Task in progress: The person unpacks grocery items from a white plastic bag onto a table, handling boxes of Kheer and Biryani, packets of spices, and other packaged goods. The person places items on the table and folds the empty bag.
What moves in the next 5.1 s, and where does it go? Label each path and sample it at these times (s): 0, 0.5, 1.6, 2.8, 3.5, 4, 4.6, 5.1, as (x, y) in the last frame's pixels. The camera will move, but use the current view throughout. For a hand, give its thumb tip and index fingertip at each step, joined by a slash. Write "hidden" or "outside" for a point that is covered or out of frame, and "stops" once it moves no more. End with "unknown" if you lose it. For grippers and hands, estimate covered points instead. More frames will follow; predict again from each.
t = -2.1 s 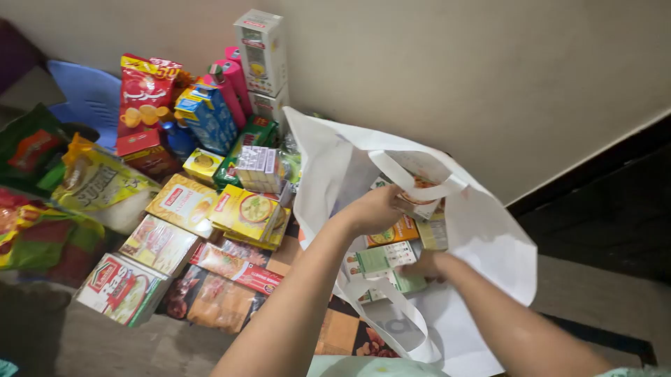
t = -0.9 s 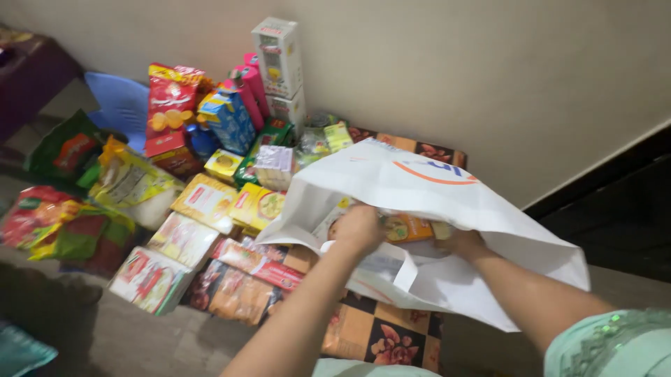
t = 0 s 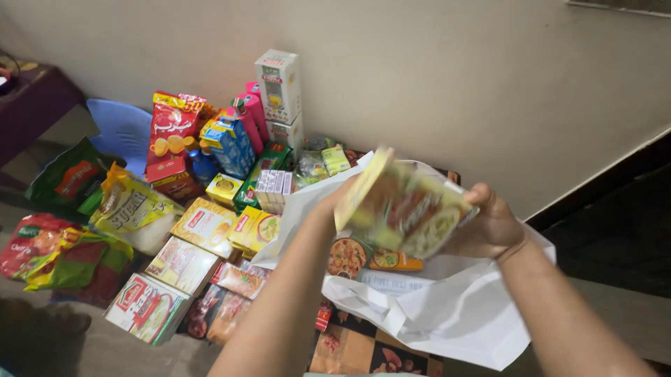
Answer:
Laziza Kheer box pack: (404, 206) (431, 152) (386, 148) (368, 56) (342, 82) (326, 85) (376, 89) (396, 121)
left hand: (387, 162)/(410, 178) (342, 125)/(344, 146) (340, 112)/(342, 105) (318, 25)/(326, 9) (314, 65)/(333, 78) (284, 61)/(318, 86) (342, 70)/(370, 87) (350, 104)/(350, 105)
right hand: (477, 193)/(412, 191) (477, 177)/(410, 160) (432, 153)/(362, 148) (418, 77)/(342, 62) (368, 97)/(380, 72) (363, 91)/(350, 69) (364, 100)/(354, 84) (452, 110)/(387, 96)

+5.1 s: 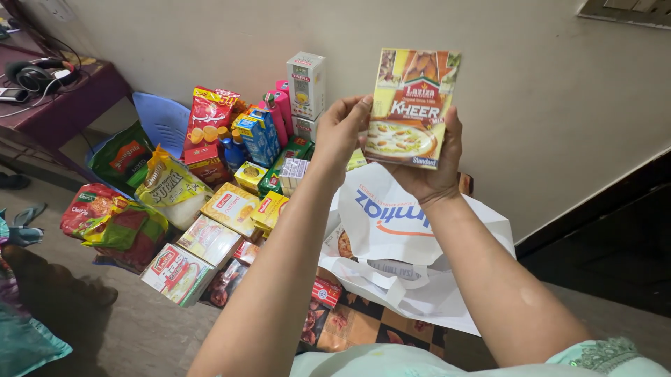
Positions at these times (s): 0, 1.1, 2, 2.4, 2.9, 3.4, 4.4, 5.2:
white Imtiaz shopping bag: (409, 243) (409, 243) (409, 243) (409, 243) (409, 243) (409, 243) (437, 235) (429, 224)
Laziza Kheer box pack: (412, 108) (338, 145) (219, 238) (217, 245) (221, 243) (207, 239) stops
left hand: (372, 98)/(371, 100) (312, 127)/(316, 127) (172, 242)/(168, 243) (154, 274)/(180, 289) (156, 272)/(184, 283) (189, 196)/(174, 201) (380, 116)/(388, 125) (375, 117)/(386, 135)
right hand: (461, 105)/(404, 92) (376, 121)/(330, 135) (237, 235)/(242, 222) (237, 252)/(241, 238) (243, 245)/(255, 234) (234, 186)/(234, 189) (440, 227)/(421, 201) (452, 236)/(458, 248)

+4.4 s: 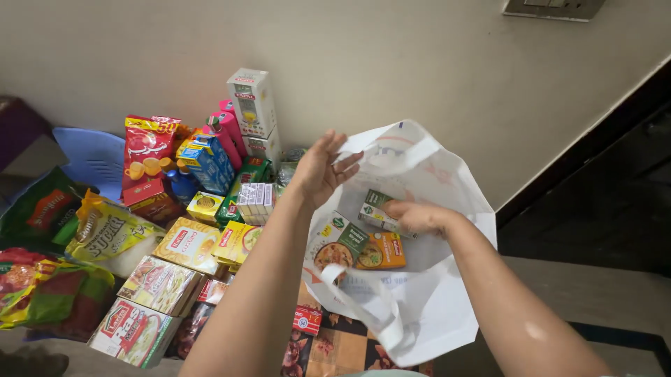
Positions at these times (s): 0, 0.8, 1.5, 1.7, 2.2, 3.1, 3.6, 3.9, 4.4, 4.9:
white Imtiaz shopping bag: (404, 241) (398, 241) (413, 262) (416, 262) (384, 234) (384, 246) stops
green and white Bombay Biryani box pack: (384, 213) (384, 211) (384, 219) (380, 210) (419, 75) (332, 152) (334, 164) (330, 165) (315, 184) (215, 253)
left hand: (329, 129)/(339, 135) (323, 132)/(338, 146) (389, 163)/(408, 150) (381, 130)/(408, 106) (351, 177)/(351, 176) (285, 114)/(304, 125) (295, 115)/(303, 136) (295, 116)/(308, 133) (265, 143)/(276, 158) (152, 239)/(169, 252)
right hand: (406, 233)/(383, 207) (417, 232)/(424, 243) (408, 201)/(409, 207) (411, 198)/(414, 204) (450, 125)/(430, 114) (410, 148)/(359, 155) (384, 150)/(331, 162) (371, 154)/(329, 164) (339, 180)/(338, 168) (242, 251)/(243, 230)

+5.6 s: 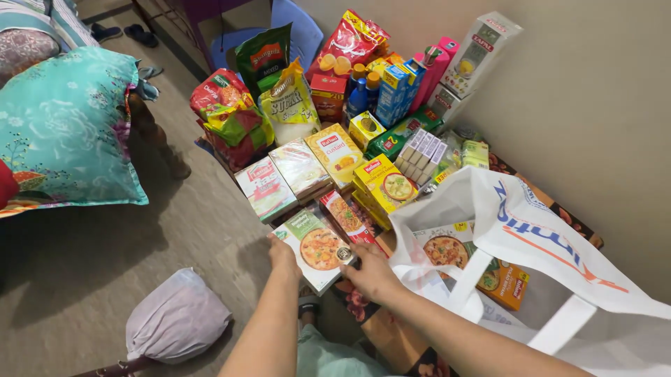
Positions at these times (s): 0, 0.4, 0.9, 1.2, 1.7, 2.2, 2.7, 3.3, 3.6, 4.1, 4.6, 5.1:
white Imtiaz shopping bag: (524, 272) (524, 272) (524, 272) (524, 272) (524, 272) (543, 282) (648, 308) (628, 336) (618, 328) stops
green and white Bombay Biryani box pack: (315, 248) (317, 245) (324, 236) (323, 240) (358, 246) stops
green and white Bombay Biryani box: (449, 248) (449, 248) (449, 248) (449, 248) (449, 248) (449, 248) (451, 251) (669, 249) outside (659, 254) (554, 226) (471, 189)
left hand: (272, 229)/(289, 239) (276, 234)/(294, 240) (296, 233)/(305, 234) (294, 238)/(299, 247) (387, 185)/(392, 161) (582, 209)/(569, 207) (632, 143)/(613, 124) (563, 171)/(534, 162) (494, 231)/(486, 223) (600, 161)/(576, 182) (502, 197)/(500, 189) (441, 174)/(436, 165)
right hand: (340, 269)/(350, 246) (339, 271)/(346, 257) (334, 265)/(340, 251) (341, 258)/(341, 246) (403, 215)/(393, 208) (556, 328)/(528, 331) (465, 244)/(474, 251) outside outside outside (616, 153)/(595, 136) (502, 202)/(495, 179)

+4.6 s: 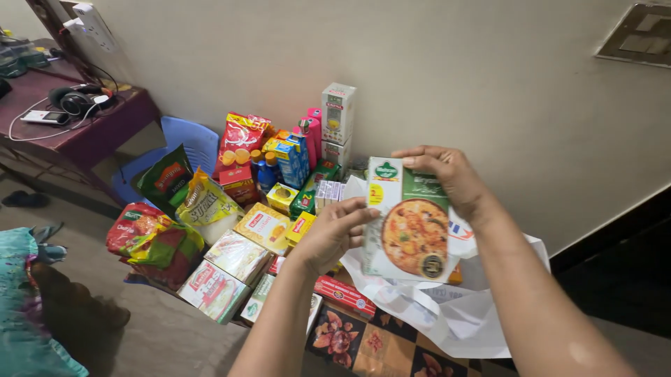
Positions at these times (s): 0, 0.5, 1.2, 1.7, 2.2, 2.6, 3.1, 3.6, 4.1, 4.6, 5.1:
white Imtiaz shopping bag: (451, 278) (451, 278) (451, 278) (451, 278) (451, 278) (451, 278) (440, 265) (446, 261) stops
green and white Bombay Biryani box: (408, 220) (358, 215) (352, 215) (345, 212) (302, 212) (264, 234) (254, 241) (256, 245) (230, 243) (316, 171) (356, 167)
orange National Pulao Biryani box: (454, 274) (454, 274) (454, 274) (454, 274) (454, 274) (454, 274) (454, 274) (429, 257) (438, 243) (457, 216) (456, 201)
left hand: (373, 215)/(376, 206) (330, 216)/(329, 209) (327, 211)/(328, 203) (315, 212)/(318, 210) (284, 207)/(311, 216) (275, 217)/(305, 226) (260, 233)/(288, 239) (259, 244)/(289, 248) (248, 247)/(268, 243) (285, 169)/(319, 171) (321, 161)/(342, 168)
right hand: (408, 162)/(397, 153) (380, 216)/(374, 199) (373, 214)/(366, 204) (372, 199)/(361, 207) (331, 206)/(318, 200) (339, 198)/(325, 193) (454, 282)/(458, 296) (439, 273)/(448, 249) (443, 279)/(440, 252) (481, 194)/(466, 192) (477, 200)/(469, 157)

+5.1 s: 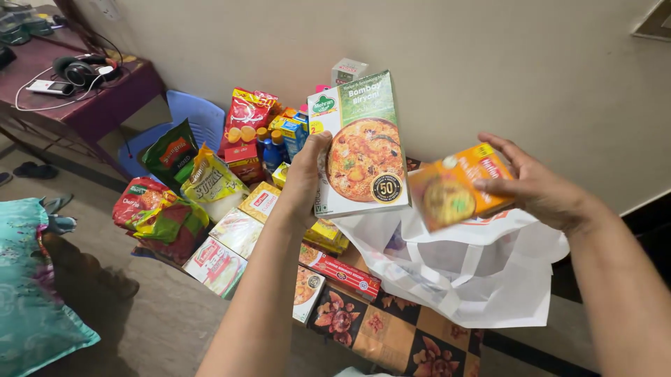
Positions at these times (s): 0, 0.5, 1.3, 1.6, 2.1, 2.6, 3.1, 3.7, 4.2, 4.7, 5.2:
green and white Bombay Biryani box: (359, 145) (363, 140) (383, 147) (382, 154) (368, 175) (265, 204) (229, 300) (254, 289) (138, 309) stops
orange National Pulao Biryani box: (461, 186) (470, 166) (468, 168) (464, 172) (431, 199) (426, 200) (390, 210) (346, 232) (279, 270) (245, 281) (245, 276)
left hand: (321, 136)/(343, 145) (328, 130)/(345, 144) (317, 111)/(381, 120) (312, 119)/(369, 142) (290, 156)/(343, 171) (241, 191)/(285, 194) (219, 299)/(248, 301) (280, 280)/(262, 302) (276, 246)/(292, 256) (270, 278)/(257, 285) (265, 284)/(254, 288)
right hand: (484, 187)/(479, 140) (490, 129)/(482, 131) (483, 126)/(469, 130) (493, 133)/(459, 125) (459, 167)/(429, 146) (398, 166)/(375, 146) (408, 166)/(367, 162) (406, 182)/(358, 175) (317, 237)/(324, 234) (304, 280)/(299, 271) (312, 272)/(308, 265)

